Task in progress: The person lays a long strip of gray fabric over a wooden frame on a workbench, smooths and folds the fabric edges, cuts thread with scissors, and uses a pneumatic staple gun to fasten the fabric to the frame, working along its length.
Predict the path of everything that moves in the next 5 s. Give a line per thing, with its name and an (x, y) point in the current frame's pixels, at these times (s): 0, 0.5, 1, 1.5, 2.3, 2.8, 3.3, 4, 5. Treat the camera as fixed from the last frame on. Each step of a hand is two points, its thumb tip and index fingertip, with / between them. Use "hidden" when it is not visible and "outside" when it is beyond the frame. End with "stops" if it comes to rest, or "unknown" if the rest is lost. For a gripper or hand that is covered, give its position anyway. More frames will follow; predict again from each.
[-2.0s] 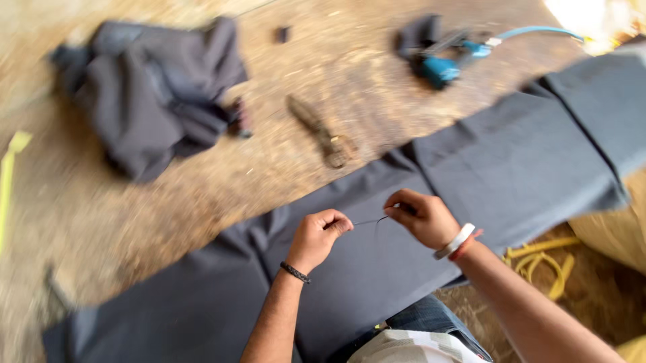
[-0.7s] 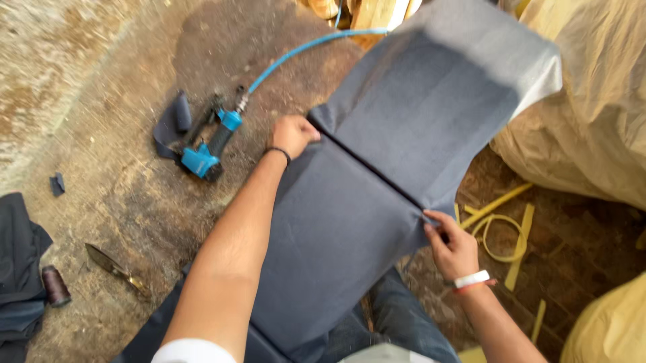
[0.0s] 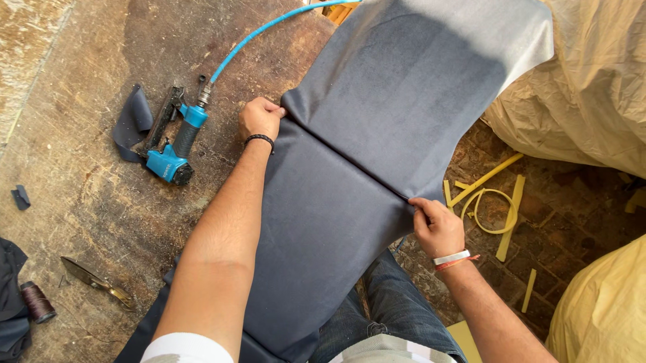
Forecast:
long wooden panel covered in gray fabric: (341, 192) (341, 192) (338, 192) (307, 226) (296, 237) (296, 237) (296, 237) (296, 237) (277, 240)
blue pneumatic staple gun: (176, 139) (176, 139) (176, 139) (176, 139) (190, 135) (297, 28) (495, 146) (327, 334) (342, 269)
left hand: (284, 112)/(279, 111) (291, 118)/(284, 117) (286, 113)/(276, 106) (273, 190)/(250, 179) (315, 217)/(273, 190) (313, 220)/(270, 195) (311, 208)/(267, 182) outside/(228, 350) outside
right hand: (420, 209)/(415, 201) (420, 212)/(415, 205) (416, 209)/(413, 201) (437, 166)/(413, 156) (204, 146)/(192, 135) (309, 31)/(300, 28) (491, 162)/(496, 141) (343, 326)/(341, 300) (357, 270)/(355, 241)

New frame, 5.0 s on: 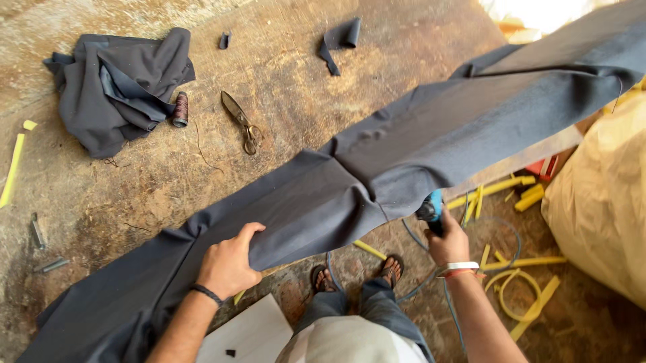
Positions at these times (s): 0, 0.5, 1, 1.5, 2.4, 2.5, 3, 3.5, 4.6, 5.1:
long wooden panel covered in gray fabric: (348, 192) (343, 189) (370, 187) (392, 187) (400, 191) (401, 195) (406, 189) (405, 191) (410, 194) (414, 210)
blue pneumatic staple gun: (432, 210) (438, 176) (447, 152) stops
left hand: (252, 270)/(258, 230) (264, 279)/(263, 237) (264, 272)/(293, 203) (357, 170)/(363, 160) (374, 159)/(372, 162) (374, 160)/(371, 162) (377, 169)/(375, 165) (378, 164)/(371, 164) (379, 171)/(370, 168) (350, 149)/(363, 139)
right hand: (429, 230)/(441, 205) (408, 184)/(405, 179) (433, 167)/(419, 160) (382, 156)/(400, 144) (418, 170)/(408, 177) (396, 176)/(390, 177) (395, 177)/(388, 189) (392, 168)/(384, 191) (381, 186)/(391, 205) (392, 200)/(391, 217)

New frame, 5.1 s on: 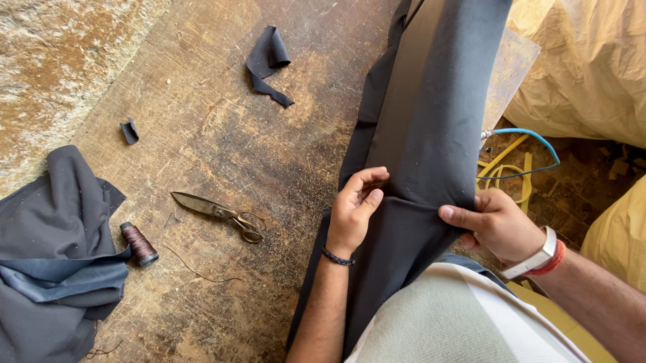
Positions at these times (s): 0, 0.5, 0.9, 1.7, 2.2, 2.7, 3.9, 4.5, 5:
long wooden panel covered in gray fabric: (419, 182) (402, 172) (426, 173) (411, 165) (412, 163) (413, 169) (411, 165) (413, 166) (409, 161)
left hand: (380, 189)/(384, 170) (400, 204)/(375, 158) (407, 209)/(408, 190) (393, 185)/(387, 157) (422, 218)/(417, 163) (392, 186)/(396, 170) (412, 179)/(405, 179) (425, 184)/(416, 188) (427, 185)/(422, 186)
right hand: (446, 213)/(454, 228) (398, 198)/(393, 200) (431, 200)/(430, 212) (433, 193)/(433, 204) (438, 197)/(436, 207) (438, 192)/(429, 192) (449, 184)/(448, 204) (468, 184)/(450, 173) (436, 176)/(427, 181)

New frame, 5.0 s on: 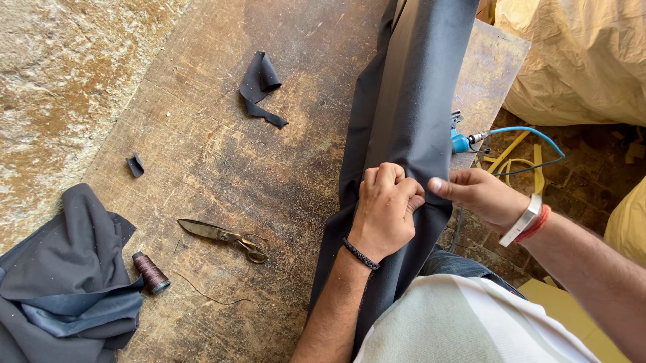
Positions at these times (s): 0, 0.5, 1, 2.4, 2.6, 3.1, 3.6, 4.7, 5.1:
long wooden panel covered in gray fabric: (404, 171) (404, 171) (408, 169) (340, 225) (340, 230) (334, 227) (353, 202) (417, 133) (427, 128)
blue pneumatic staple gun: (458, 137) (458, 137) (458, 137) (410, 184) (390, 195) (378, 196) (400, 158) (473, 142) (473, 142)
left hand: (421, 196)/(417, 197) (423, 195)/(417, 196) (378, 190)/(374, 168) (345, 192)/(314, 190) (324, 200)/(313, 189) (313, 200)/(305, 191) (358, 214)/(331, 210) (416, 215)/(394, 142) (412, 131)/(408, 110)
right hand: (433, 184)/(426, 188) (434, 204)/(437, 203) (431, 208)/(434, 216) (411, 204)/(404, 198) (391, 213)/(393, 209) (384, 214)/(388, 205) (408, 177)/(404, 145) (460, 113)/(459, 127) (491, 113)/(472, 128)

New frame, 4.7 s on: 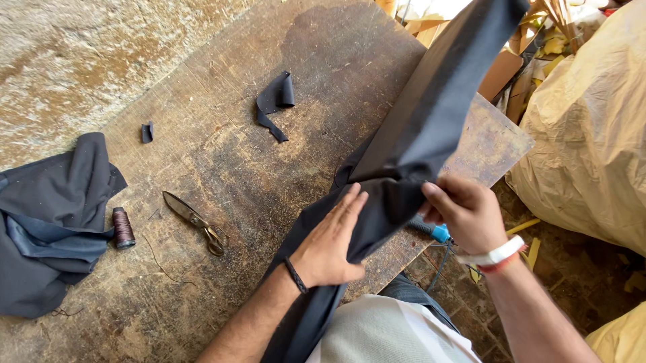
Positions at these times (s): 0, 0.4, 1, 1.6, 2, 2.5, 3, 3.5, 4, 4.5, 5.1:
long wooden panel covered in gray fabric: (384, 192) (392, 191) (405, 182) (400, 182) (397, 180) (404, 174) (398, 183) (376, 163) (337, 175) (326, 182) (314, 195)
blue pneumatic staple gun: (432, 228) (432, 228) (432, 228) (432, 228) (432, 228) (432, 228) (432, 228) (432, 228) (418, 208) (398, 187) (365, 175)
left hand: (359, 265)/(360, 192) (377, 189)/(383, 169) (386, 185)/(389, 170) (399, 185)/(397, 182) (405, 196)/(397, 193) (375, 182)/(376, 176) (383, 178)/(378, 161) (364, 180)/(337, 150) (332, 163)/(314, 138) (336, 163)/(311, 147) (305, 161)/(304, 155)
right hand: (426, 188)/(423, 200) (454, 198)/(438, 204) (424, 193)/(424, 191) (432, 199)/(418, 188) (435, 198)/(416, 209) (419, 210)/(431, 235) (420, 227)/(421, 239) (365, 194)/(359, 197) (376, 210)/(387, 200) (391, 208)/(398, 193) (364, 199)/(369, 192)

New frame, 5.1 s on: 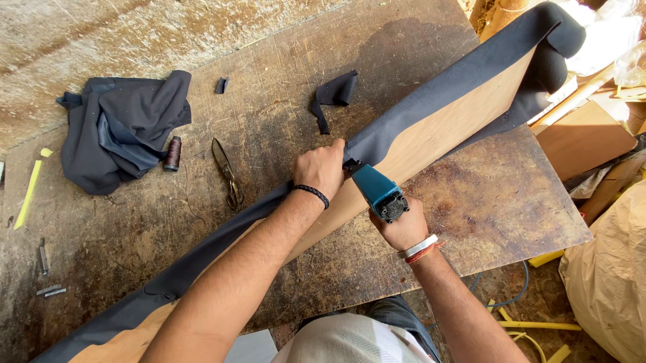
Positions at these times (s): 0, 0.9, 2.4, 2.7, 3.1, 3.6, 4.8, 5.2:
long wooden panel covered in gray fabric: (328, 192) (324, 214) (289, 226) (246, 269) (218, 305) (258, 275) (237, 295) (247, 291)
blue pneumatic staple gun: (378, 192) (426, 230) stops
left hand: (333, 157)/(334, 152) (284, 257)/(276, 222) (249, 290)/(232, 262) (241, 305)/(225, 287) (183, 331)/(216, 304) (236, 290)/(265, 266) (230, 322)/(235, 309) (235, 320)/(236, 312)
right hand: (372, 214)/(380, 210) (398, 204)/(400, 187) (346, 186)/(329, 153) (272, 272)/(247, 245) (232, 335)/(202, 309) (265, 302)/(244, 278) (225, 351)/(246, 333) (286, 323)/(286, 332)

